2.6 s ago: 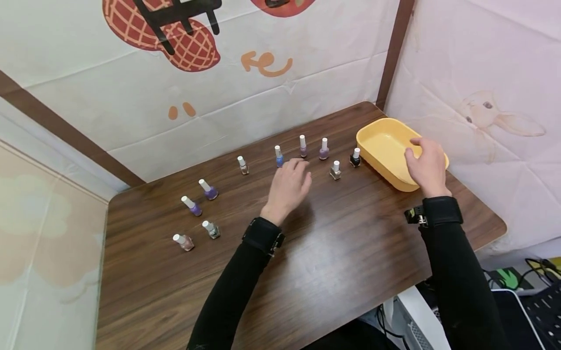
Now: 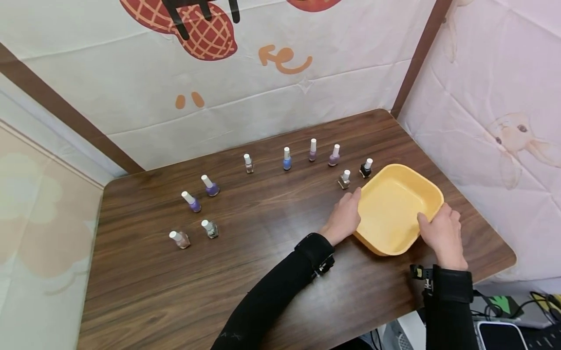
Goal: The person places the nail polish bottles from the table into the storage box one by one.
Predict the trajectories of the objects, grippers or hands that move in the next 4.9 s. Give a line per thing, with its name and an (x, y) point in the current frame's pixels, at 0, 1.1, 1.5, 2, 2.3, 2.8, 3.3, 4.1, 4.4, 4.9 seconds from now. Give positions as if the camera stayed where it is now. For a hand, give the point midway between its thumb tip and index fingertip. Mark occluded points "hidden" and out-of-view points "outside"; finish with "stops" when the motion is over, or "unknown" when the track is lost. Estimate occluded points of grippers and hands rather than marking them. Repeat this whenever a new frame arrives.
yellow plastic storage box: (396, 209) (306, 221) (280, 222) (274, 215) stops
left hand: (346, 199) (254, 200) (229, 201) (217, 207) (210, 219) (210, 221) (210, 219) (207, 228) stops
right hand: (420, 209) (336, 207) (313, 217) (305, 211) (303, 209) (304, 209) (303, 208) (295, 169) (284, 160) (273, 162)

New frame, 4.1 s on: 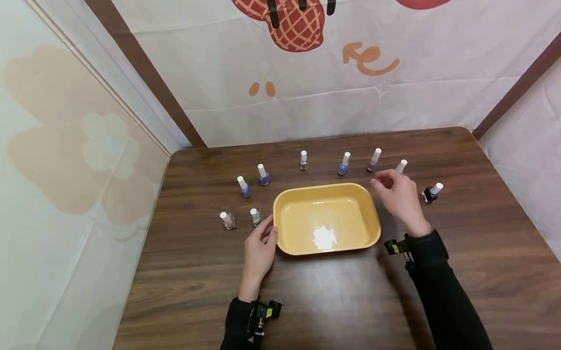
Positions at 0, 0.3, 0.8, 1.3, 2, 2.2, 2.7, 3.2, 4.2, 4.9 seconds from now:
right hand: (362, 178) (349, 165) (336, 165) (336, 166) (336, 166) (336, 166) (336, 165) (339, 163) (336, 162) (328, 165)

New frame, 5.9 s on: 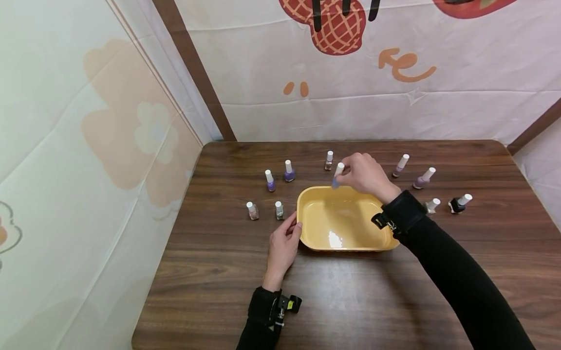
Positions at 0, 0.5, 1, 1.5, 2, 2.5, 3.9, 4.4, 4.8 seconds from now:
blue nail polish bottle: (337, 175) (328, 184) (321, 193) (317, 199) (314, 201) stops
right hand: (326, 179) (316, 188) (310, 196) (305, 203) (304, 205) (303, 203) (300, 204) (300, 200) (310, 190)

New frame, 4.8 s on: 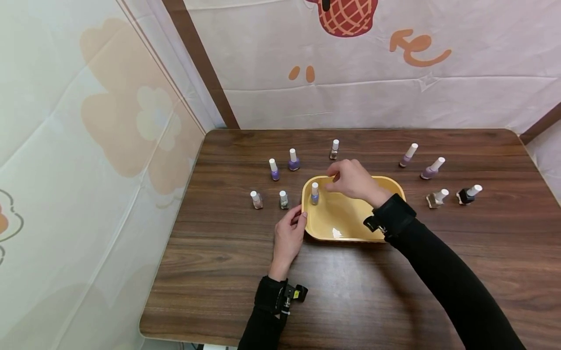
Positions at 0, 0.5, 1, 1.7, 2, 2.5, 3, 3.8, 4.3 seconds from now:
right hand: (315, 181) (362, 148) (401, 133) (404, 141) (401, 148) (402, 155) (400, 154) (397, 159) (398, 159)

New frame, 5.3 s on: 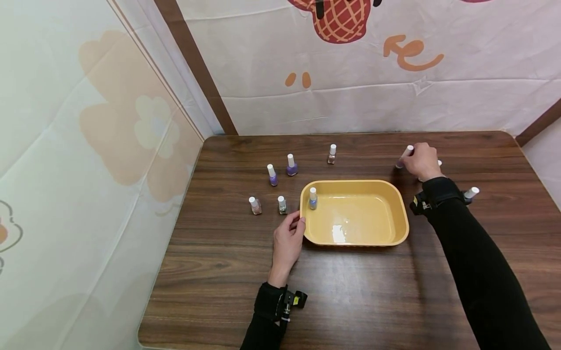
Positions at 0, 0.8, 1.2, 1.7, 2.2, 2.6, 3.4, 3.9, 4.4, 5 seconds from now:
slim mauve nail polish bottle: (404, 157) (402, 147) (399, 147) (394, 144) (381, 146) (369, 149) (354, 160) (346, 169) (342, 176) (338, 182)
right hand: (396, 158) (391, 152) (389, 152) (380, 148) (370, 150) (359, 153) (343, 163) (337, 171) (332, 179) (327, 185)

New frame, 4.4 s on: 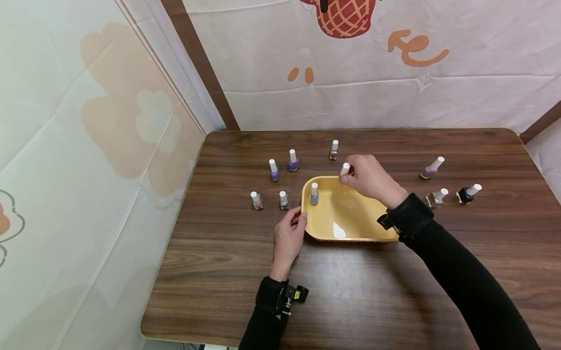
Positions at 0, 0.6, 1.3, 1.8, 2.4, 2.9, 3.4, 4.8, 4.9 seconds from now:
slim mauve nail polish bottle: (344, 173) (340, 179) (336, 185) (334, 187) (334, 187) (333, 188) stops
right hand: (334, 177) (329, 182) (325, 188) (323, 190) (322, 192) (321, 193) stops

